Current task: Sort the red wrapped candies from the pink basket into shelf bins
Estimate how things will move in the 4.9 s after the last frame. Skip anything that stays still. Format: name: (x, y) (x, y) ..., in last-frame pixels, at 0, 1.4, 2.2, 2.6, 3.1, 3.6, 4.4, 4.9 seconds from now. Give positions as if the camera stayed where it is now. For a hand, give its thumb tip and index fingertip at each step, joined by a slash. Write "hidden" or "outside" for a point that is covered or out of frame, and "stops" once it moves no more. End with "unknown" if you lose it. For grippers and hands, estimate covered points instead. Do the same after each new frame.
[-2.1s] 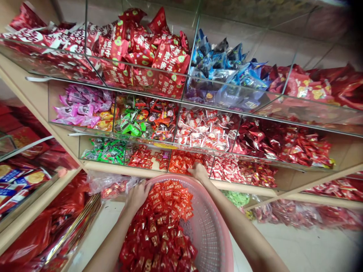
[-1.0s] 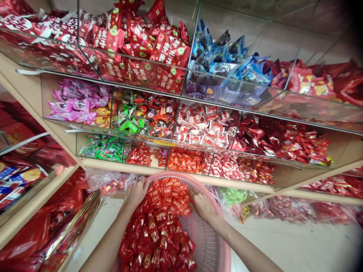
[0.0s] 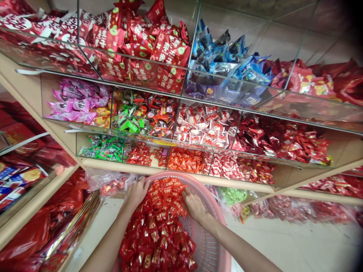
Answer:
red wrapped candy: hidden hidden (188, 167) (190, 184) (189, 189) hidden hidden hidden

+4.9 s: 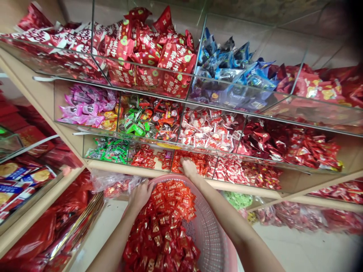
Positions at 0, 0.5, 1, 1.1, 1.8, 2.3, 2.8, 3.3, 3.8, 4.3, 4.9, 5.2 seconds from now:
red wrapped candy: hidden (185, 163) (188, 174) (187, 177) (184, 197) (183, 197) (181, 196) hidden hidden hidden hidden hidden
red wrapped candy: hidden hidden hidden hidden hidden hidden hidden hidden hidden (191, 160) (190, 162) (189, 205)
right hand: (181, 167)/(181, 163) (186, 162)/(184, 162) (193, 175)/(195, 177) (192, 179)/(193, 182) (187, 197)/(189, 201) (188, 197)/(188, 202) (185, 195)/(186, 202) (188, 185)/(193, 194) (190, 162)/(191, 157) (189, 162)/(191, 159) (191, 165)/(193, 161) (189, 207)/(188, 201)

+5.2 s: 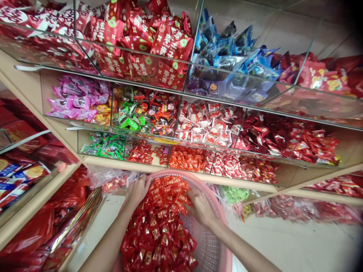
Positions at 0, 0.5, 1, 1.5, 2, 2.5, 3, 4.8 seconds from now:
red wrapped candy: hidden hidden hidden hidden hidden (188, 156) (184, 174) (182, 203)
right hand: (186, 202)/(185, 195) (184, 218)/(182, 213) (182, 214)/(179, 210) (180, 211)/(177, 208) (193, 161)/(192, 158) (191, 156)/(189, 156) (187, 169)/(185, 169) (180, 209)/(181, 209)

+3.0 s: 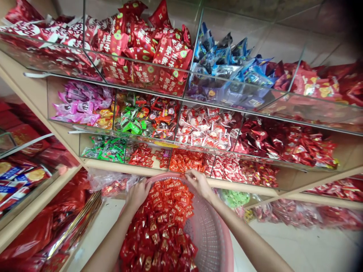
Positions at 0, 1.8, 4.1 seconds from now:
red wrapped candy: (185, 178) (182, 207) hidden
right hand: (188, 173)/(185, 172) (181, 214)/(181, 214) (180, 171)/(182, 171)

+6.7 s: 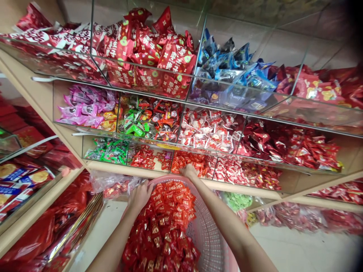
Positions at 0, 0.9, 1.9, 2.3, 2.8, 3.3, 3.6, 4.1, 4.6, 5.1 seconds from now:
red wrapped candy: hidden hidden (185, 208) (185, 207) (182, 167) (179, 166) hidden hidden hidden hidden
left hand: (153, 184)/(149, 185) (153, 185)/(149, 185) (153, 185)/(149, 185) (152, 184)/(149, 185) (153, 184)/(149, 185) (153, 184)/(149, 186) (153, 183)/(150, 183) (169, 201)/(170, 208) (175, 212)/(175, 223) (169, 220)/(176, 219)
right hand: (180, 169)/(183, 173) (189, 192)/(190, 195) (182, 205)/(186, 210) (180, 205)/(186, 212) (179, 168)/(181, 170) (181, 166)/(179, 169) (186, 167)/(185, 170) (192, 203)/(191, 209) (188, 208)/(186, 214) (192, 207)/(182, 212)

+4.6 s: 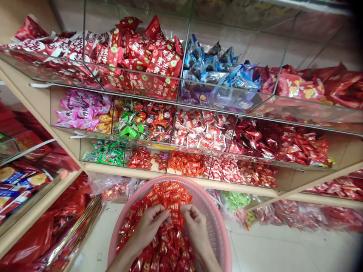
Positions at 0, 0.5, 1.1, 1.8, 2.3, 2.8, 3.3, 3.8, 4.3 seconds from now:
red wrapped candy: hidden hidden hidden hidden hidden hidden (179, 213) (180, 200) (179, 168)
left hand: (169, 211)/(170, 221) (164, 219)/(170, 217) (168, 214)/(169, 217) (159, 212)/(161, 210) (130, 197)/(130, 194) (134, 199)/(134, 196) stops
right hand: (182, 207)/(181, 212) (186, 205)/(177, 210) (179, 216)/(175, 212) (179, 222)/(182, 227) (179, 212)/(184, 217) (177, 215)/(180, 217) (174, 210)/(180, 213) (178, 197)/(184, 206) (179, 170)/(181, 168)

